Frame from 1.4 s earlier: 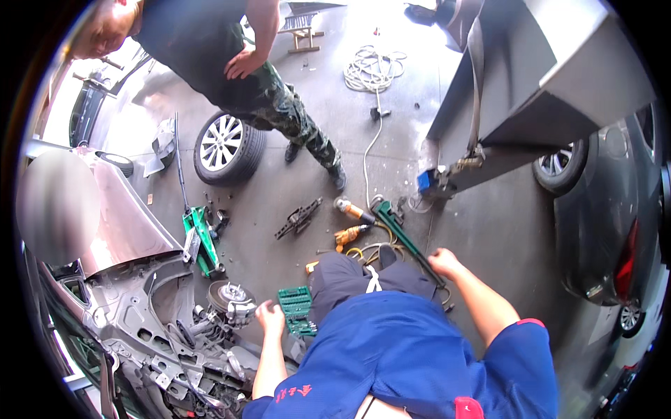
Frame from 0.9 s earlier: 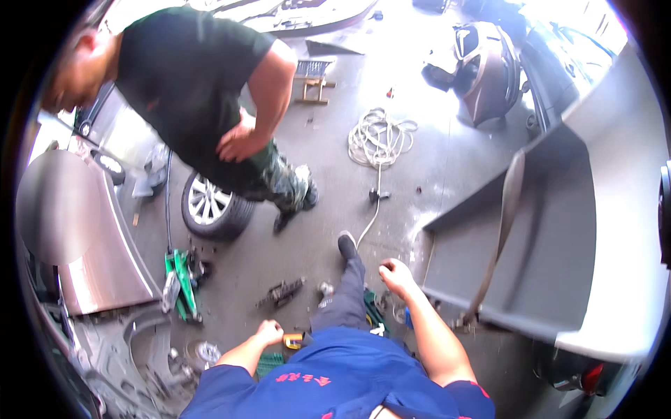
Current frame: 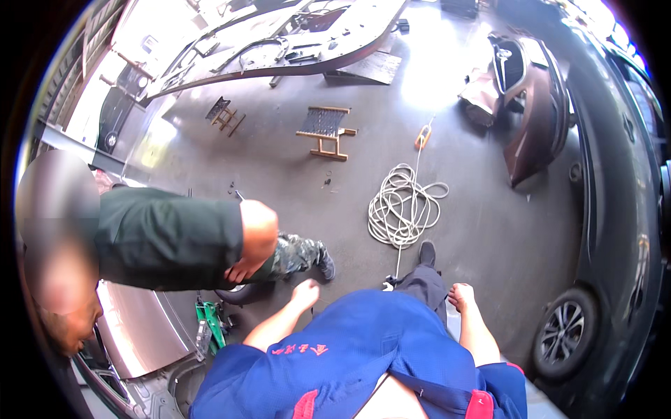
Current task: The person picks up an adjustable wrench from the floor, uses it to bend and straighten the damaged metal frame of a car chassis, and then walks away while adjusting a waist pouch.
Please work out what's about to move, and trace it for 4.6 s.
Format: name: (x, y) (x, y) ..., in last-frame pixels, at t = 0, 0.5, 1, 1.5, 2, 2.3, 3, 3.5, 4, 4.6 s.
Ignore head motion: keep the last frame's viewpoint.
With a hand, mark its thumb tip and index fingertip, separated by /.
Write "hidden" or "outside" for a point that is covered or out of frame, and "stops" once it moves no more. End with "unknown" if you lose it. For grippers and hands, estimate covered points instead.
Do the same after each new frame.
left hand: (316, 292)/(316, 291) (342, 244)/(341, 248) (317, 63)/(318, 67) (309, 61)/(309, 65) (342, 1)/(346, 2) (359, 2)/(362, 5) (344, 6)/(345, 10) (372, 19)/(377, 23) (318, 7)/(318, 8) outside
right hand: (453, 283)/(452, 282) (450, 145)/(449, 147) (435, 133)/(440, 141) (403, 43)/(404, 45) (382, 17)/(386, 18) (374, 12)/(378, 13) (345, 11)/(347, 11) (337, 31)/(338, 36) outside/(323, 4) outside

